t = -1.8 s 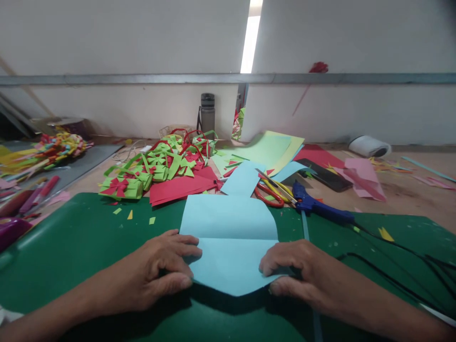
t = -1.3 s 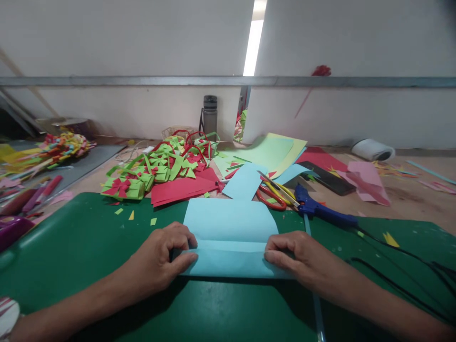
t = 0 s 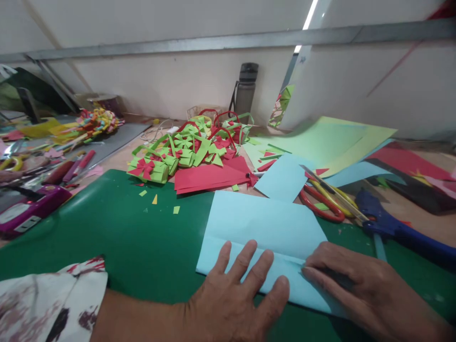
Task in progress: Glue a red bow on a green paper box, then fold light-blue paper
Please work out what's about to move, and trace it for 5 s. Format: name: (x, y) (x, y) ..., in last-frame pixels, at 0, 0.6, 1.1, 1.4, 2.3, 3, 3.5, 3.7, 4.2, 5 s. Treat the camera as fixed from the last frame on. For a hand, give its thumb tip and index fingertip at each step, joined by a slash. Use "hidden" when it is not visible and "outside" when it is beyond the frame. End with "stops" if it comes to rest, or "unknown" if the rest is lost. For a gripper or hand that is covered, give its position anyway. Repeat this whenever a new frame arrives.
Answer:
left hand: (274, 322)/(285, 282) (277, 322)/(285, 280) (269, 321)/(286, 279) (265, 320)/(284, 279) (268, 333)/(285, 288) (272, 330)/(281, 285) (270, 325)/(282, 285) (268, 322)/(282, 285) outside/(286, 288) outside/(290, 290)
right hand: (304, 267)/(311, 281) (303, 267)/(309, 280) (303, 267)/(308, 278) (302, 263)/(309, 279) (320, 277)/(324, 282) (328, 275)/(324, 279) (326, 274)/(324, 277) (326, 273)/(326, 279) (328, 274)/(324, 272) (331, 271)/(331, 273)

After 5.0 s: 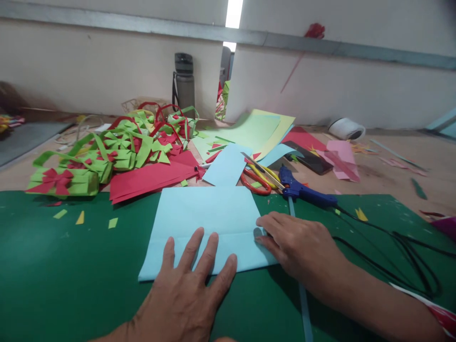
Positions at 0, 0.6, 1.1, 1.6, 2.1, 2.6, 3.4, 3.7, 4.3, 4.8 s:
large light-blue paper sheet: (208, 229) (208, 229) (208, 232) (207, 232) (211, 232) (210, 231) (209, 233) (197, 230) (188, 231) (190, 228)
left hand: outside/(235, 260) outside/(239, 261) outside/(240, 266) outside/(245, 269) outside/(243, 269) outside/(183, 267) outside/(245, 285) outside/(231, 271) outside/(215, 278) outside/(213, 287)
right hand: (262, 233)/(263, 235) (259, 245)/(254, 248) (242, 338)/(240, 269) (271, 318)/(272, 267) (254, 320)/(256, 280) (258, 326)/(255, 277) (255, 296)/(254, 274) (253, 270)/(243, 257) (216, 269)/(227, 267) (238, 267)/(252, 265)

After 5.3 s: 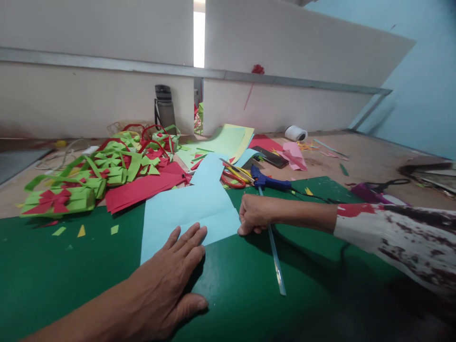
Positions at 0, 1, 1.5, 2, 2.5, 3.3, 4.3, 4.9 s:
large light-blue paper sheet: (190, 217) (204, 214) (212, 210) (211, 209) (208, 210) (209, 210) (205, 234) (207, 228)
left hand: (211, 304)/(210, 257) (211, 296)/(216, 254) (213, 235)/(198, 246) (208, 243)/(190, 249) (183, 245)/(160, 254) (183, 228)/(177, 221) (204, 301)/(208, 267) (188, 251)/(187, 235)
right hand: (240, 236)/(250, 230) (248, 223)/(254, 226) (228, 237)/(228, 238) (231, 236)/(233, 241) (230, 235)/(234, 239) (231, 235)/(233, 240) (234, 199)/(229, 201) (229, 217)/(218, 188)

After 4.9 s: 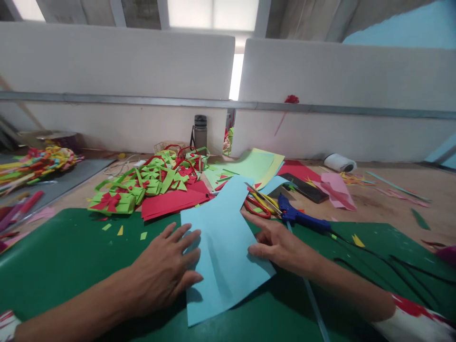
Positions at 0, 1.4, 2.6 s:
large light-blue paper sheet: (222, 256) (224, 288) (224, 270)
left hand: (200, 278)/(201, 259) (215, 323)/(220, 286) outside/(220, 280)
right hand: (247, 250)/(239, 216) (258, 316)/outside (240, 288)/(254, 294)

